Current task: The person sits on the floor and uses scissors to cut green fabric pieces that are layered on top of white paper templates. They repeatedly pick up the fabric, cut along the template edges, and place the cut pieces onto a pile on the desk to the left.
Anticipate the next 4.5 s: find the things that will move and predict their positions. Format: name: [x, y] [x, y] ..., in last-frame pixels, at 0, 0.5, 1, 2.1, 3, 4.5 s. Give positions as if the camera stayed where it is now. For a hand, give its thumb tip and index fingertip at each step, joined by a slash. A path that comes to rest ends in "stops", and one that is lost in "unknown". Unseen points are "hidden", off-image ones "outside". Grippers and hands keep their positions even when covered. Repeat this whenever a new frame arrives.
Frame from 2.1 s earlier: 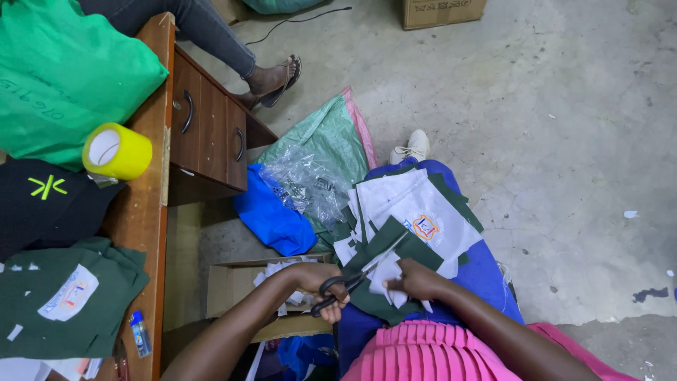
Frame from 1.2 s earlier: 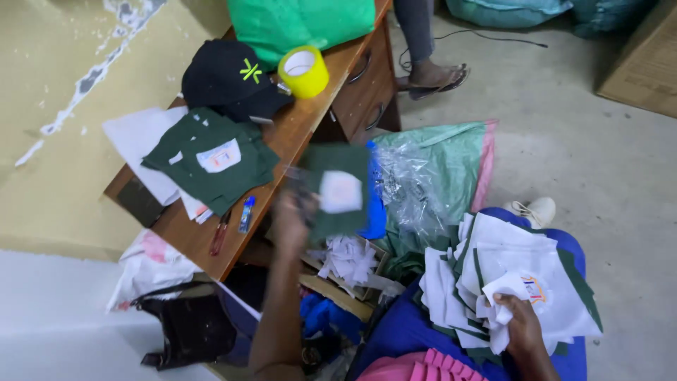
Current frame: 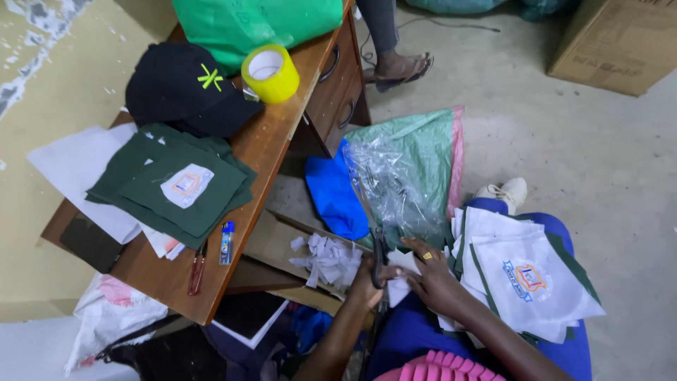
black-handled scissors: [376, 238] [302, 247] [340, 226] [463, 256] [459, 303] [463, 311]
white backing offcut: [400, 275] [317, 254] hidden hidden hidden hidden
green fabric piece with logo: [528, 278] [528, 278] [536, 275] [522, 287] [508, 261] [509, 262]
left hand: [393, 264]/[394, 254] [310, 256]/[302, 258] [356, 239]/[348, 239] [478, 277]/[475, 275] [451, 340]/[444, 347] [466, 333]/[462, 346]
right hand: [408, 276]/[400, 258] [465, 276]/[458, 269] [482, 290]/[499, 261] [471, 283]/[489, 275] [500, 250]/[502, 265] [503, 256]/[501, 263]

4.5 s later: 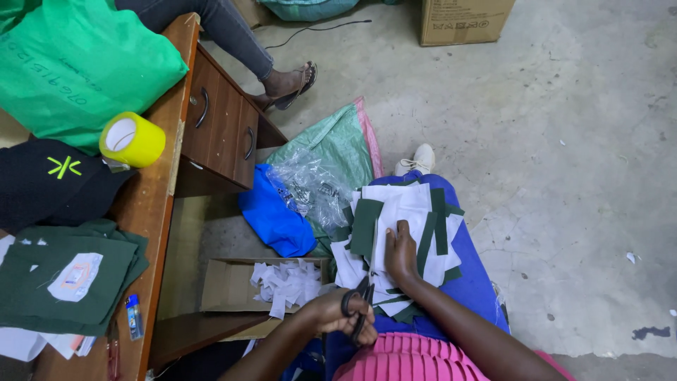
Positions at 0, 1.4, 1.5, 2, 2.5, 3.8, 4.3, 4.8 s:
black-handled scissors: [366, 293] [337, 191] [348, 208] [370, 233] [328, 306] [340, 243] [389, 202] [376, 215]
green fabric piece with logo: [396, 233] [378, 234] [378, 238] [391, 242] [379, 249] [373, 248] [372, 249] [381, 261]
left hand: [371, 312]/[374, 325] [348, 216]/[343, 214] [348, 229]/[345, 223] [367, 257]/[360, 243] [312, 341]/[311, 349] [347, 258]/[344, 270] [373, 219]/[369, 211] [365, 235]/[362, 230]
right hand: [392, 229]/[394, 235] [405, 245]/[407, 240] [402, 242]/[401, 237] [372, 240]/[383, 254] [369, 240]/[372, 252] [373, 258]/[376, 263] [389, 240]/[388, 246] [385, 251]/[384, 241]

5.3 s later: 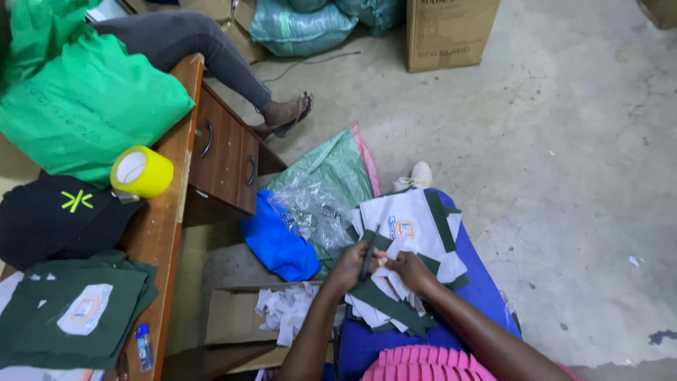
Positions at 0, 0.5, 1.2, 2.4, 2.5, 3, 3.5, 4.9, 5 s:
black-handled scissors: [369, 254] [349, 326] [365, 291] [370, 216] [363, 221] [389, 253] [340, 306] [357, 283] [345, 262]
green fabric piece with logo: [394, 277] [389, 279] [388, 277] [381, 275] [382, 278] [384, 290] stops
left hand: [384, 261]/[379, 252] [327, 363]/[330, 373] [358, 313]/[357, 326] [367, 239]/[364, 237] [363, 245]/[359, 243] [381, 271]/[374, 257] [326, 337]/[320, 340] [351, 302]/[347, 310] [353, 278]/[350, 287]
right hand: [386, 262]/[395, 272] [390, 262]/[389, 270] [383, 268]/[395, 280] [395, 264]/[386, 264] [398, 266]/[385, 263] [387, 259]/[378, 271] [384, 271]/[383, 278] [374, 287]/[380, 295] [372, 291]/[378, 296]

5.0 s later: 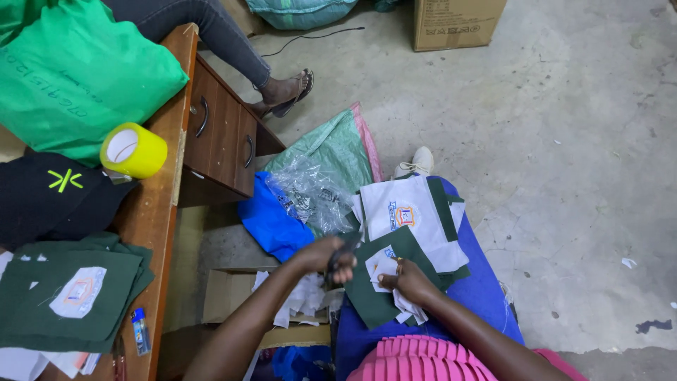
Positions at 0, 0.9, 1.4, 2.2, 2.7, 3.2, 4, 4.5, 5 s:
black-handled scissors: [347, 249] [221, 278] outside [287, 265] [249, 287] [262, 243] [336, 257] [352, 254] [349, 257]
green fabric piece with logo: [385, 275] [265, 269] [69, 296] stops
white backing offcut: [408, 301] [421, 265] [418, 262] [313, 275] [264, 293] hidden hidden hidden hidden
green fabric piece with logo: [405, 216] [405, 216] [405, 216] [405, 216] [405, 216] [405, 216] [399, 264] [407, 271] [424, 271]
stack of green and white fabric pieces: [408, 241] [408, 241] [408, 241] [408, 241] [408, 241] [408, 241] [398, 277] [406, 285] [424, 283]
left hand: [355, 265]/[352, 274] [235, 288]/[232, 283] [30, 352]/outside [324, 266]/[314, 261] [255, 287]/[253, 296] [279, 252]/[275, 258] [351, 286]/[349, 270] [363, 288]/[358, 264] [373, 285]/[363, 262]
right hand: [373, 278]/[379, 283] [409, 247]/[401, 242] [412, 249]/[400, 240] [322, 280]/[300, 259] [364, 246]/[357, 229] [407, 192]/[409, 174] [384, 229]/[397, 207] [394, 251]/[397, 216] [409, 245]/[404, 207]

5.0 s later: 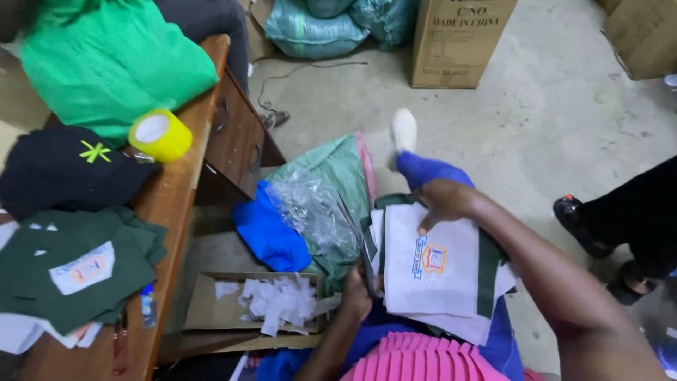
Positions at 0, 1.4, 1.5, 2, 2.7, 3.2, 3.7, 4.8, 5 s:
black-handled scissors: [362, 249] [379, 199] [385, 200] [361, 196] [397, 201] [384, 254] [392, 304] [399, 284] [398, 282]
green fabric piece with logo: [435, 260] [456, 215] [456, 215] [444, 217] [448, 214] [451, 218] [447, 210] [440, 208] [442, 207]
stack of green and white fabric pieces: [435, 271] [467, 207] [467, 199] [464, 192] stops
left hand: [384, 275]/[375, 254] [404, 218]/[394, 217] [413, 218]/[402, 207] [390, 217]/[371, 217] [420, 227]/[412, 220] [398, 274]/[395, 287] [380, 341]/[377, 346] [392, 323]/[390, 328] [392, 322]/[393, 325]
right hand: [423, 234]/[417, 202] [426, 209]/[445, 183] [423, 212]/[439, 184] [432, 221]/[440, 207] [421, 225]/[431, 231] [450, 210]/[456, 224] [436, 199]/[439, 206] stops

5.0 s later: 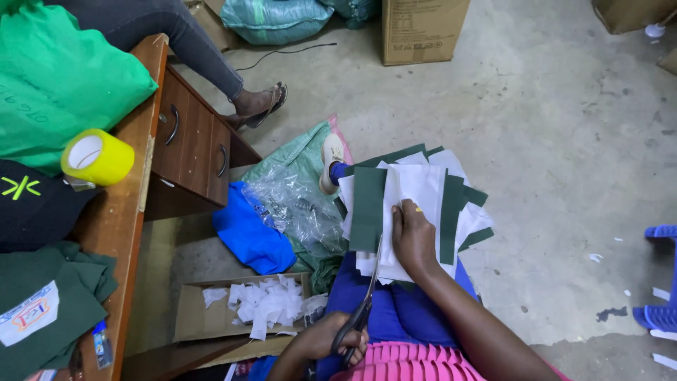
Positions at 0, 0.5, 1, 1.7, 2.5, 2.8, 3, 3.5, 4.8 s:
black-handled scissors: [368, 296] [376, 271] [385, 244] [337, 206] [362, 182] [405, 210] [388, 210] [347, 272] [371, 252]
green fabric piece with logo: [405, 215] [407, 216] [402, 215] [398, 218] [400, 213] [414, 228] stops
left hand: [362, 341]/[365, 343] [385, 307]/[384, 313] [394, 275]/[399, 280] [360, 231]/[357, 227] [369, 193]/[361, 193] [397, 224]/[389, 224] [392, 237]/[387, 224] [315, 309]/[317, 319] [359, 283]/[353, 294]
right hand: [397, 209]/[402, 218] [395, 212]/[401, 221] [395, 217]/[405, 227] [421, 233]/[409, 240] [424, 230]/[423, 219] [410, 216]/[408, 236] [399, 215]/[406, 229] [406, 220]/[435, 241] [408, 229]/[412, 239]

